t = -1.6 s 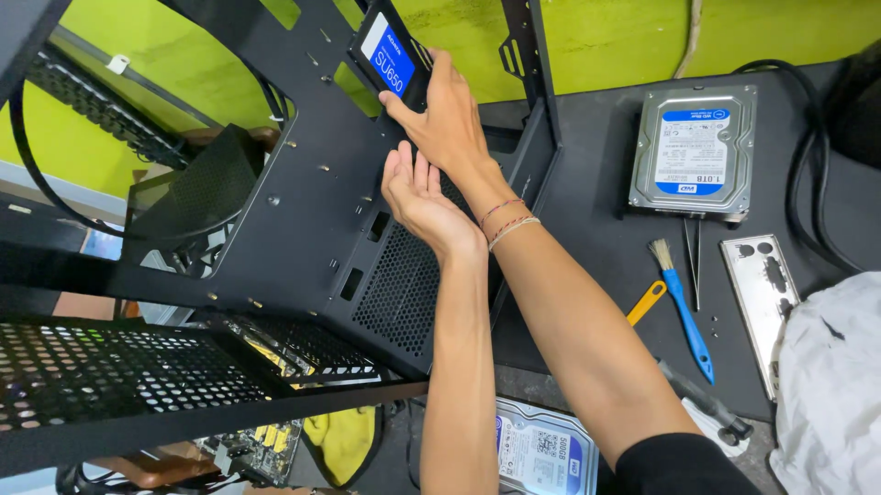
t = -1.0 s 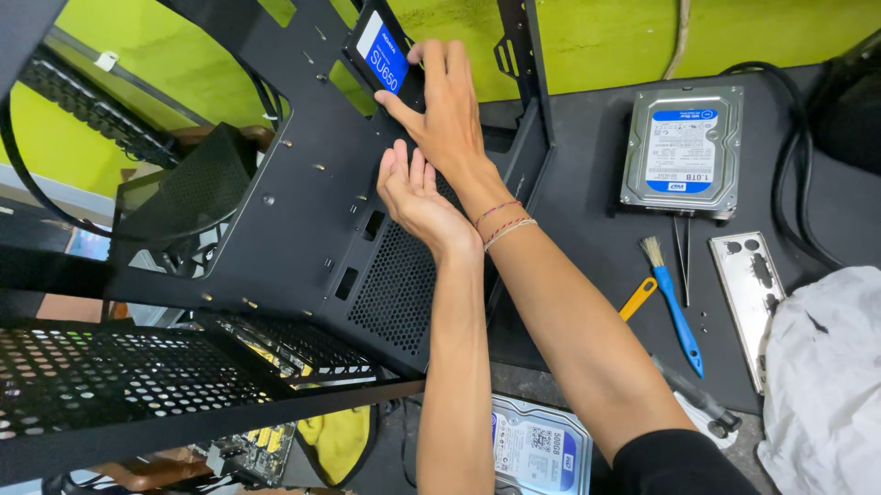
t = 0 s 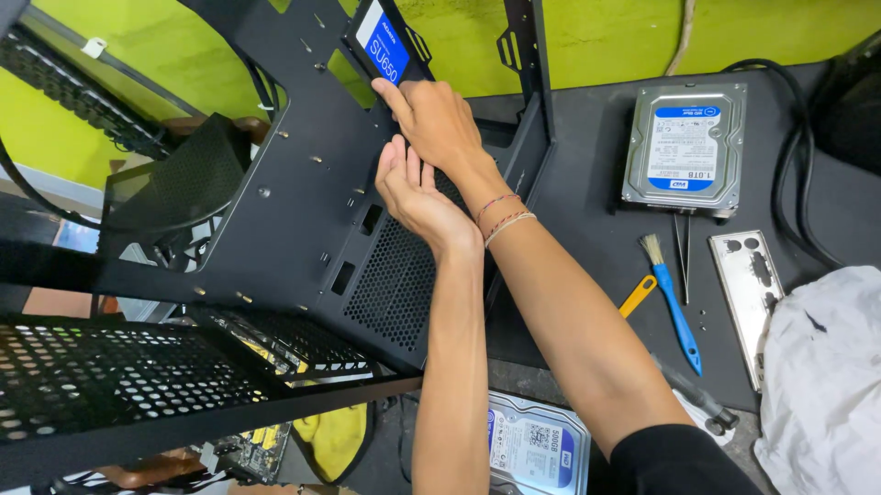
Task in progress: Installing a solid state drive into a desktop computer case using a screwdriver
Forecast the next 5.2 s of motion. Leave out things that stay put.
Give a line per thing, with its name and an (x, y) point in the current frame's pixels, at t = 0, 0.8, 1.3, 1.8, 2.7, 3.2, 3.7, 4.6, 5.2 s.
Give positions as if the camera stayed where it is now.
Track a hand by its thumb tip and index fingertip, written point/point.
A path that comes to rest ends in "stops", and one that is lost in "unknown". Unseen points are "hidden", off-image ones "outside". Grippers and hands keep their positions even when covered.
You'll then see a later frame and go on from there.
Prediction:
black SSD with blue SU650 label: (384, 45) (385, 60) (383, 45) (382, 47) (383, 49) (382, 60) (384, 73) (377, 52) (382, 49)
right hand: (378, 83)/(414, 125) (381, 101)/(426, 126) (375, 82)/(430, 126) (378, 98)/(410, 125) (382, 91)/(419, 126) (380, 100)/(411, 123) (388, 116)/(415, 130) (380, 100)/(391, 83) (382, 84)/(403, 51)

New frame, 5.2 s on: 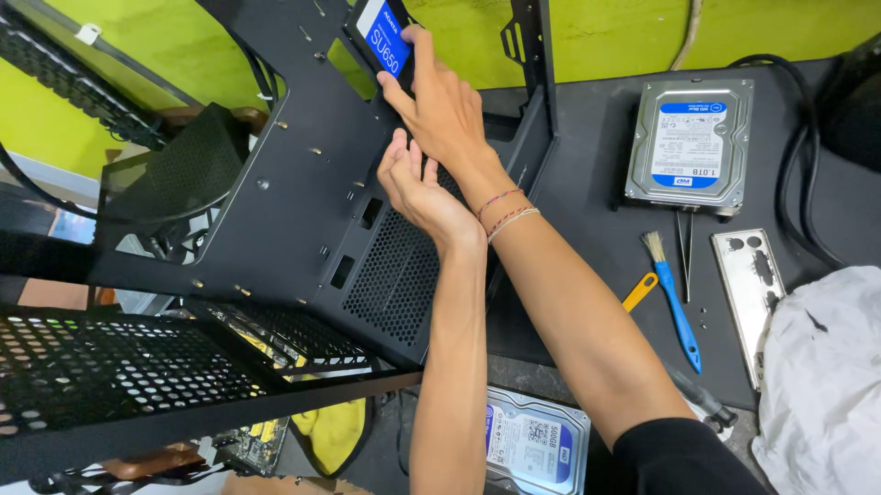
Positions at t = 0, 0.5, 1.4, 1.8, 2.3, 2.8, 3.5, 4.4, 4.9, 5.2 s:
black SSD with blue SU650 label: (384, 39) (384, 38) (357, 41) (349, 81) hidden hidden hidden hidden hidden hidden
black desktop computer case: (303, 191) (303, 191) (303, 191) (270, 162) (484, 96) (484, 76) (508, 62) (540, 39) (573, 52) (493, 98)
left hand: (400, 158)/(403, 140) (400, 158)/(403, 140) (182, 473)/(137, 489) (235, 347)/(133, 292) (332, 374)/(217, 324) outside/(243, 400) (277, 139)/(273, 137) (289, 134)/(296, 137) (293, 138)/(263, 83) (295, 137)/(268, 70)
right hand: (384, 75)/(406, 41) (384, 77)/(411, 97) (343, 142)/(367, 69) (346, 161)/(340, 90) (350, 183)/(340, 128) (315, 202)/(304, 166) (342, 191)/(306, 161) (375, 190)/(388, 167) (303, 434)/(318, 443) (277, 397)/(277, 432)

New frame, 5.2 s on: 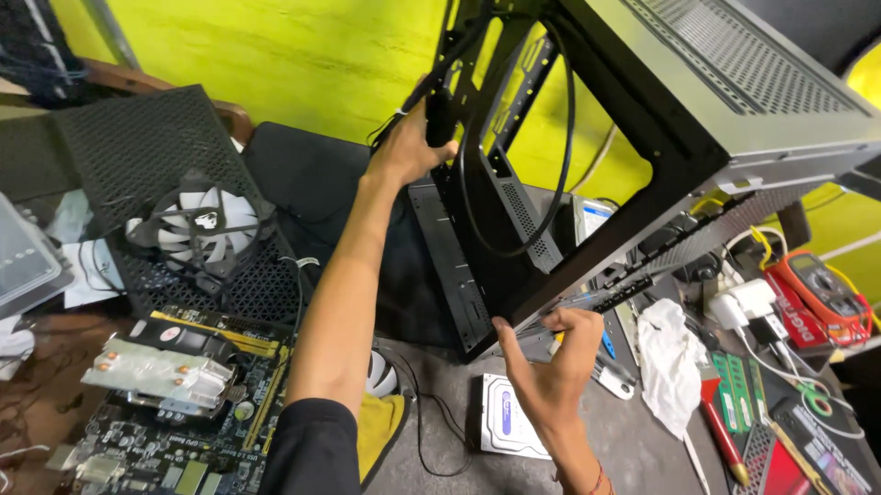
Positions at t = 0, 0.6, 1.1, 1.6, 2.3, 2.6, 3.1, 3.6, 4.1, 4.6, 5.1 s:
black desktop computer case: (606, 165) (561, 184) (544, 149) (544, 145) (540, 151) (540, 152) (536, 154) (533, 161) (516, 157) (518, 160) (524, 153)
left hand: (457, 147)/(440, 96) (431, 154)/(401, 98) (414, 170)/(349, 111) (416, 183)/(342, 121) (434, 194)/(405, 150) (426, 196)/(403, 144) (428, 197)/(404, 146) (433, 211)/(413, 163) (439, 212)/(414, 176) (448, 219)/(426, 182) (454, 223)/(429, 181)
right hand: (503, 317)/(546, 325) (555, 310)/(594, 314) (574, 299)/(611, 295) (595, 261)/(628, 251) (480, 285)/(487, 264) (422, 246)/(438, 191) (417, 247)/(424, 192) (433, 254)/(436, 207) (434, 259)/(441, 208) (440, 267)/(457, 212) (456, 280)/(460, 223)

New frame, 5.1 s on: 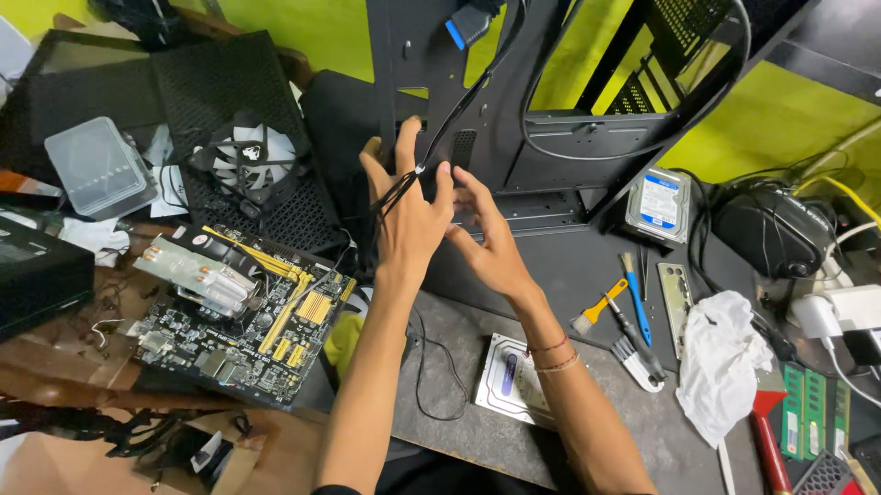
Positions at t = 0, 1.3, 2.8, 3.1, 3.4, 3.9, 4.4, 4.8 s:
black desktop computer case: (557, 103) (547, 106) (518, 146) (521, 152) (527, 160) (538, 147) stops
black screwdriver with silver tip: (633, 337) (633, 337) (633, 337) (633, 337) (627, 329) (616, 315) (621, 309) (659, 305)
left hand: (447, 168)/(415, 118) (441, 163)/(416, 119) (495, 196)/(429, 130) (478, 210)/(427, 136) (471, 215)/(427, 143) (465, 220)/(425, 145) (466, 221)/(430, 150) (465, 225)/(426, 154)
right hand: (447, 228)/(456, 168) (438, 220)/(441, 154) (543, 245)/(539, 254) (586, 304)/(590, 309) (621, 332)/(622, 331) (619, 345)/(620, 331) (639, 344)/(639, 329) (680, 330)/(678, 325)

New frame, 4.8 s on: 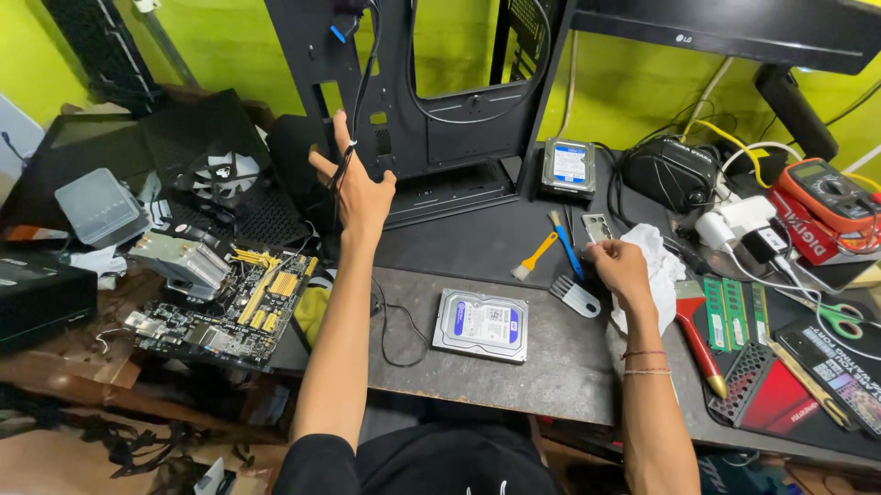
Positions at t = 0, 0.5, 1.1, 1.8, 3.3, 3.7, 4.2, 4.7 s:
black screwdriver with silver tip: (592, 252) (579, 249) (579, 247) (578, 244) (462, 243) (448, 239) (466, 240) (471, 253)
left hand: (384, 177)/(336, 116) (389, 178)/(341, 116) (387, 180)/(339, 118) (386, 180)/(340, 119) (382, 171)/(338, 112) (375, 155)/(340, 106) (384, 161)/(340, 112) (383, 160)/(339, 110)
right hand: (588, 248)/(590, 247) (578, 254)/(585, 250) (582, 256)/(587, 257) (579, 252)/(591, 254) (453, 241)/(459, 244) (439, 232)/(439, 236) (459, 219)/(450, 228) (461, 231)/(452, 236)

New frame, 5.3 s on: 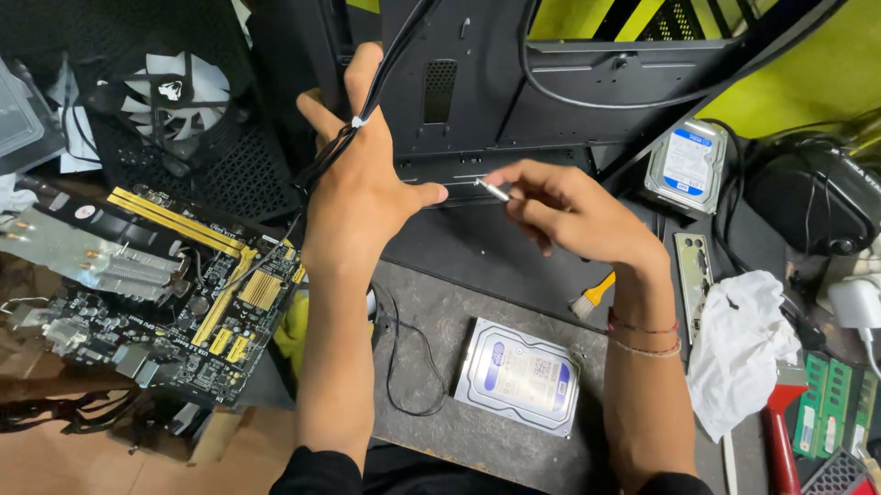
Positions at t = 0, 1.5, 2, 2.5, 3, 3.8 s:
black desktop computer case: (544, 76) (536, 59) (538, 60) stops
black screwdriver with silver tip: (512, 202) (489, 189) (479, 173) (476, 175) stops
tiny screw: (478, 182) (456, 134) (443, 139) (439, 144) (432, 152) (431, 153)
left hand: (443, 203)/(376, 55) (435, 159)/(370, 46) (423, 159)/(390, 60) (422, 153)/(392, 79) (423, 159)/(390, 60) (420, 154)/(395, 77)
right hand: (515, 205)/(481, 191) (473, 149)/(460, 147) (459, 159)/(447, 150) (457, 162)/(442, 150) (448, 171)/(434, 158) (451, 169)/(434, 160)

